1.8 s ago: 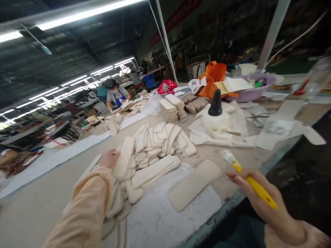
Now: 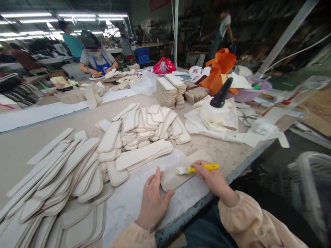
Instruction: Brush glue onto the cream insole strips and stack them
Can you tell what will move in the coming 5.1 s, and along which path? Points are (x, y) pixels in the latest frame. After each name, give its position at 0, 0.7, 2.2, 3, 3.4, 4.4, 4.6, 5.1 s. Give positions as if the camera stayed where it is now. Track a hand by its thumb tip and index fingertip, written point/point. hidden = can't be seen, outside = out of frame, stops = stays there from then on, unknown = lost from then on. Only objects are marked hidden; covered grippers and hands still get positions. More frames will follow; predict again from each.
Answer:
yellow-handled glue brush: (198, 168) (199, 185) (225, 166) (195, 184) (213, 164) (190, 189) (206, 177) (196, 179)
right hand: (194, 165)/(192, 169) (196, 183)/(194, 183) (217, 164)/(215, 163) (192, 183)/(190, 184) (207, 161)/(204, 163) (189, 184)/(186, 190) (196, 177)/(193, 181) (190, 176)/(187, 180)

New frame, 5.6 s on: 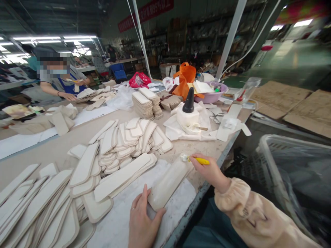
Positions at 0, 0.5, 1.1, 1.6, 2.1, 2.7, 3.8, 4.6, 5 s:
yellow-handled glue brush: (196, 160) (195, 178) (189, 177) (208, 161) (214, 164) (208, 167) (204, 167) (190, 161) (188, 162)
cream insole strip: (123, 176) (123, 176) (123, 176) (123, 176) (123, 176) (125, 174) (180, 193) (168, 181) (167, 181)
left hand: (159, 206)/(144, 185) (158, 206)/(145, 186) (158, 206)/(145, 185) (159, 208)/(146, 187) (156, 211)/(146, 191) (106, 193)/(114, 191) (163, 200)/(167, 195) (141, 215)/(150, 203) (143, 214)/(151, 203)
right hand: (191, 160)/(189, 161) (190, 178)/(187, 176) (187, 176)/(186, 177) (201, 160)/(199, 161) (209, 166)/(206, 158) (204, 173)/(201, 164) (193, 174)/(201, 166) (178, 168)/(187, 162) (179, 168)/(186, 162)

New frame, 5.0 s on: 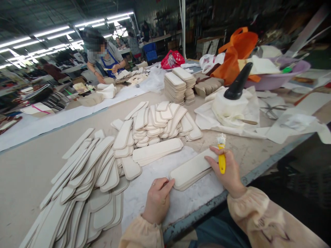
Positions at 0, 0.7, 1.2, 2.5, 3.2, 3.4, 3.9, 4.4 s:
yellow-handled glue brush: (222, 155) (228, 150) (227, 149) (225, 153) (250, 156) (258, 157) (274, 164) (305, 166)
beige insole base strip: (195, 172) (195, 172) (195, 172) (195, 172) (204, 170) (212, 172) (232, 186) (251, 205)
cream insole strip: (194, 167) (198, 166) (197, 166) (198, 166) (208, 168) (219, 170) (238, 187) (265, 209)
left hand: (167, 187)/(175, 181) (166, 186)/(176, 181) (166, 185)/(176, 181) (168, 184)/(174, 181) (182, 173)/(176, 171) (188, 172)/(179, 171) unknown
right hand: (208, 158)/(218, 155) (216, 153)/(223, 149) (218, 152)/(222, 148) (216, 160)/(220, 154) (237, 158)/(244, 156) (243, 160)/(251, 157) (262, 163)/(264, 162) (283, 165)/(291, 165)

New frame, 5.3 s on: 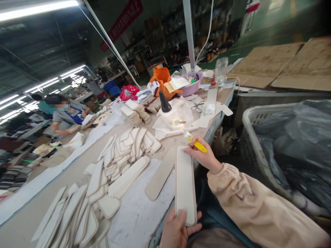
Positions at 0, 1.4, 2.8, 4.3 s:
yellow-handled glue brush: (197, 143) (195, 143) (165, 184) (188, 151)
beige insole base strip: (186, 186) (186, 185) (168, 184) hidden
cream insole strip: (185, 185) (186, 184) (168, 184) hidden
left hand: (184, 209)/(187, 201) (187, 210)/(188, 201) (160, 200)/(164, 201) unknown
right hand: (186, 150)/(193, 145) (185, 150)/(192, 144) (164, 199)/(162, 188) (182, 157)/(184, 153)

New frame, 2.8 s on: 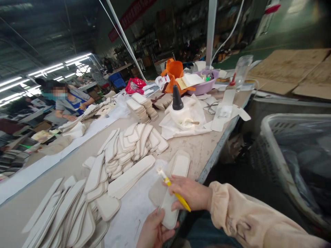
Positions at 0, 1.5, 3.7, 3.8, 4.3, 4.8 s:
yellow-handled glue brush: (175, 191) (205, 157) (198, 121) (200, 123) (177, 177) (178, 175)
beige insole base strip: (175, 190) hidden (60, 217) stops
cream insole strip: (175, 189) hidden (60, 216) stops
right hand: (173, 209)/(171, 195) (197, 162)/(200, 158) (191, 123)/(193, 125) (195, 122)/(196, 125) (175, 175)/(172, 177) (173, 176)/(172, 176)

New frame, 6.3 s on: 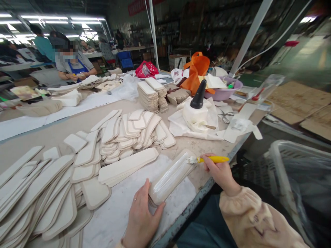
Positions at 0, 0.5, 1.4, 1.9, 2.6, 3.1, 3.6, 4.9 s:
yellow-handled glue brush: (209, 160) (199, 164) (217, 171) (214, 169) (219, 170) (216, 170) (210, 166) (202, 158)
cream insole strip: (128, 165) (128, 165) (128, 165) (131, 163) (114, 149) (179, 193) (179, 189) (174, 176)
left hand: (158, 201)/(148, 181) (158, 200)/(148, 181) (146, 199)/(139, 180) (120, 173)/(119, 177) (94, 162)/(100, 161) (149, 204)/(153, 205) (154, 192)/(158, 189) (145, 209)/(156, 198)
right hand: (203, 157)/(203, 162) (196, 167)/(191, 162) (211, 170)/(206, 166) (210, 174)/(207, 165) (214, 175)/(213, 164) (210, 177)/(212, 166) (196, 170)/(206, 163) (190, 161)/(199, 156)

